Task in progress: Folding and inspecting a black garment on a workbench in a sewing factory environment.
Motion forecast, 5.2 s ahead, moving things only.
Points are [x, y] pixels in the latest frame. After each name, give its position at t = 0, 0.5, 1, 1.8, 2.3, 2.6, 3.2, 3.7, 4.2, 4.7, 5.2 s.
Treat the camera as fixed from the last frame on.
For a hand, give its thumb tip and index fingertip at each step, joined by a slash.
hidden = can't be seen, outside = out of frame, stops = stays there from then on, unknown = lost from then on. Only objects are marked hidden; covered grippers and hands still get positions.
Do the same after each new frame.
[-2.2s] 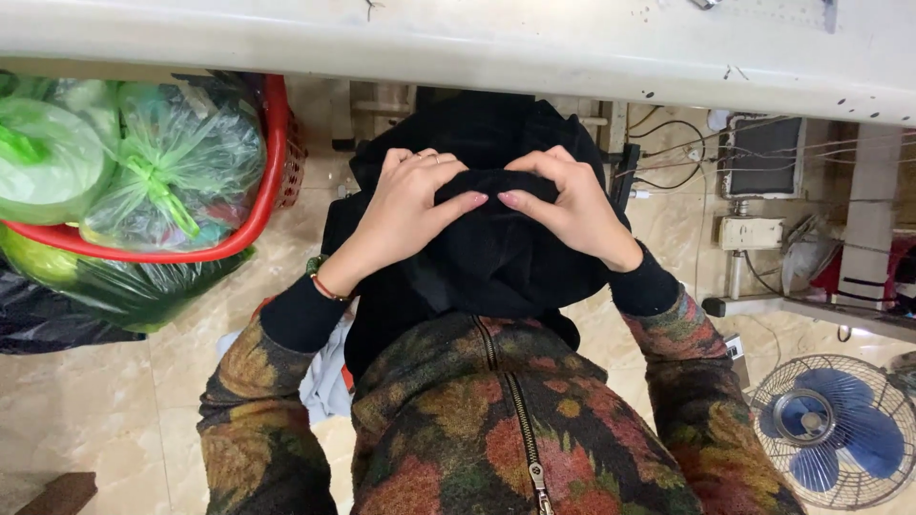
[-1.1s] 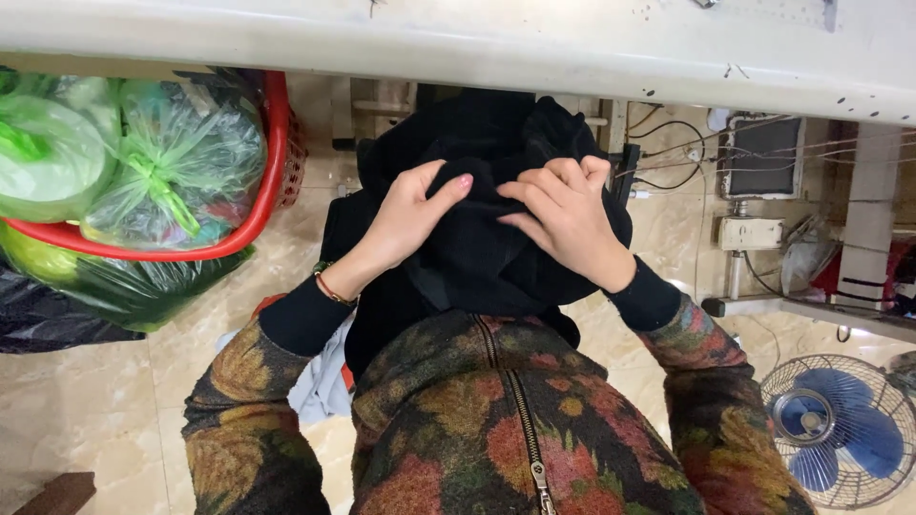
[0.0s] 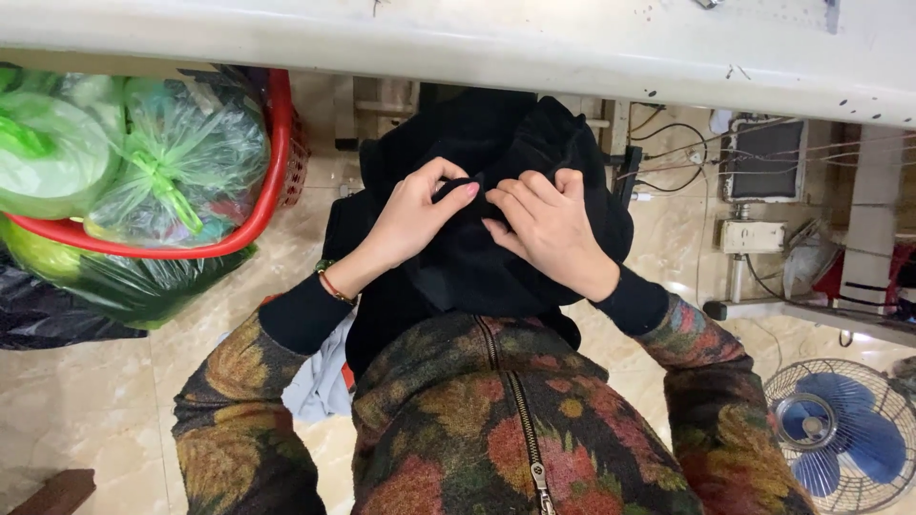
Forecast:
left hand: [473, 188]/[469, 192] [462, 173]/[464, 193] [457, 190]/[464, 202] [465, 206]/[470, 209] [458, 188]/[471, 199] [457, 208]/[478, 208] [462, 182]/[476, 195] [465, 184]/[462, 201] [442, 158]/[458, 181] [447, 217]/[457, 221] [455, 201]/[463, 212]

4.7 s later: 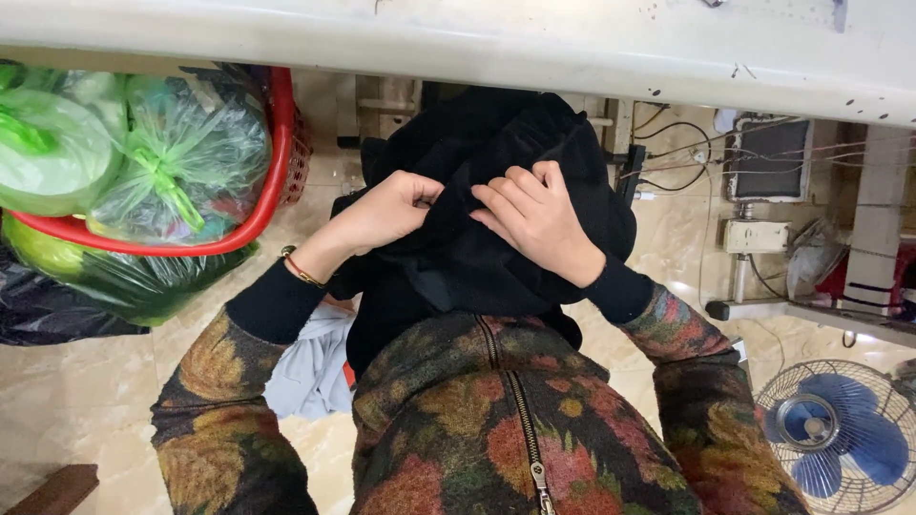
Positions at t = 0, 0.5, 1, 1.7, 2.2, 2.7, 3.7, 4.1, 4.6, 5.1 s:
left hand: [447, 215]/[457, 219] [455, 200]/[464, 211] [443, 195]/[450, 197] [450, 181]/[453, 187] [454, 180]/[458, 187] [441, 185]/[445, 195] [446, 188]/[453, 192] [446, 189]/[451, 192] [438, 190]/[442, 198] [430, 183]/[440, 193]

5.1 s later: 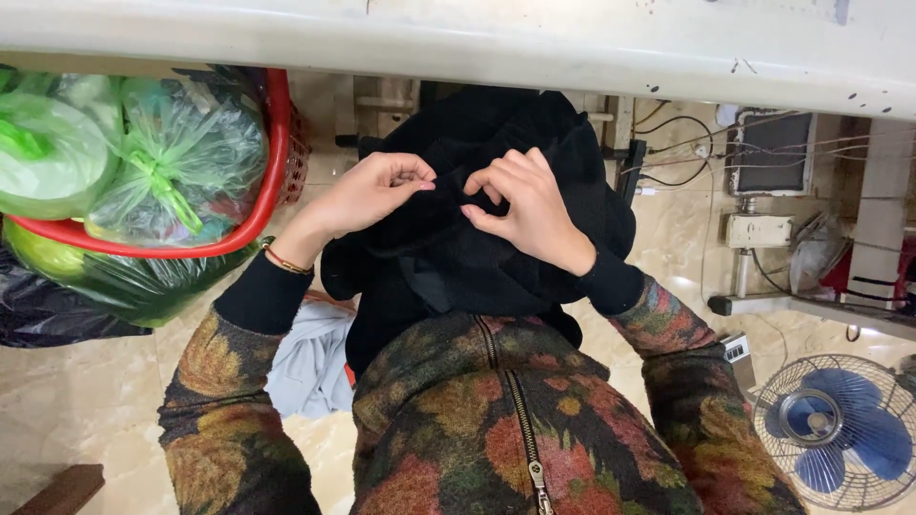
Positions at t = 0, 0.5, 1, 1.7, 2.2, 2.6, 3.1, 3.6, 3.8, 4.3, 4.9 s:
left hand: [427, 181]/[438, 191] [435, 180]/[442, 185] [445, 173]/[443, 191] [445, 183]/[440, 193] [446, 175]/[442, 186] [446, 176]/[443, 188] [452, 178]/[450, 182] [456, 175]/[452, 192] [455, 173]/[450, 195] [476, 192]/[469, 165] [462, 191]/[461, 165]
right hand: [466, 206]/[467, 191] [466, 207]/[468, 188] [471, 208]/[473, 190] [467, 208]/[470, 191] [466, 192]/[465, 186] [472, 197]/[473, 194] [474, 196]/[481, 199] [467, 204]/[468, 193] [474, 194]/[477, 191] [482, 176]/[486, 170] [474, 170]/[473, 159]

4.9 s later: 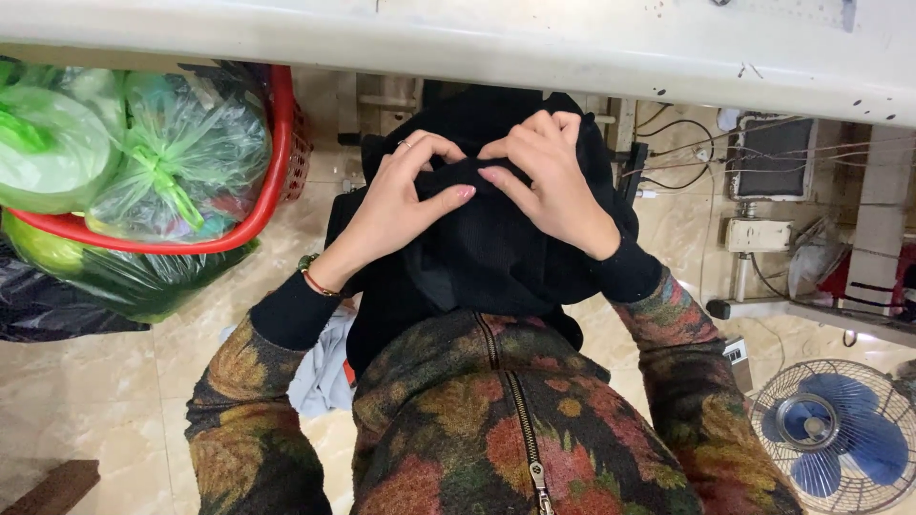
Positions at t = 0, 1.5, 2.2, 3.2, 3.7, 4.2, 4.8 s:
black garment: [481, 210] [504, 195] [475, 208] [480, 208] [478, 208] [471, 202] [478, 201]
left hand: [466, 191]/[465, 165] [460, 168]/[449, 198] [438, 165]/[437, 184] [449, 175]/[450, 183] [439, 188]/[446, 201] [446, 190]/[454, 188] [445, 194]/[443, 173]
right hand: [479, 170]/[478, 159] [543, 201]/[553, 204] [461, 178]/[465, 159] [492, 168]/[486, 157] [492, 163]/[482, 158] [475, 194]/[473, 170] [488, 219]/[503, 182]

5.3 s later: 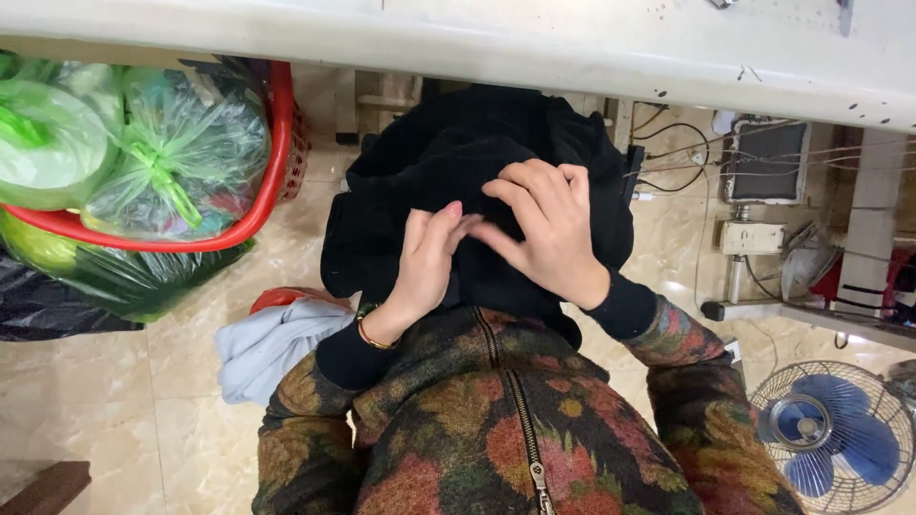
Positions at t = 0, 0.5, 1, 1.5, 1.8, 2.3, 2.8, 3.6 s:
left hand: [451, 216]/[451, 182] [454, 201]/[460, 182] [462, 210]/[455, 202] [461, 190]/[453, 179] [472, 177]/[468, 178] [485, 203]/[473, 177] [484, 180]/[477, 164] [468, 134]/[469, 146]
right hand: [473, 217]/[484, 186] [493, 198]/[491, 193] [492, 193]/[496, 200] [492, 180]/[495, 178] [502, 175]/[499, 172] [506, 184]/[513, 192] [507, 173]/[500, 167] [475, 168]/[492, 144]

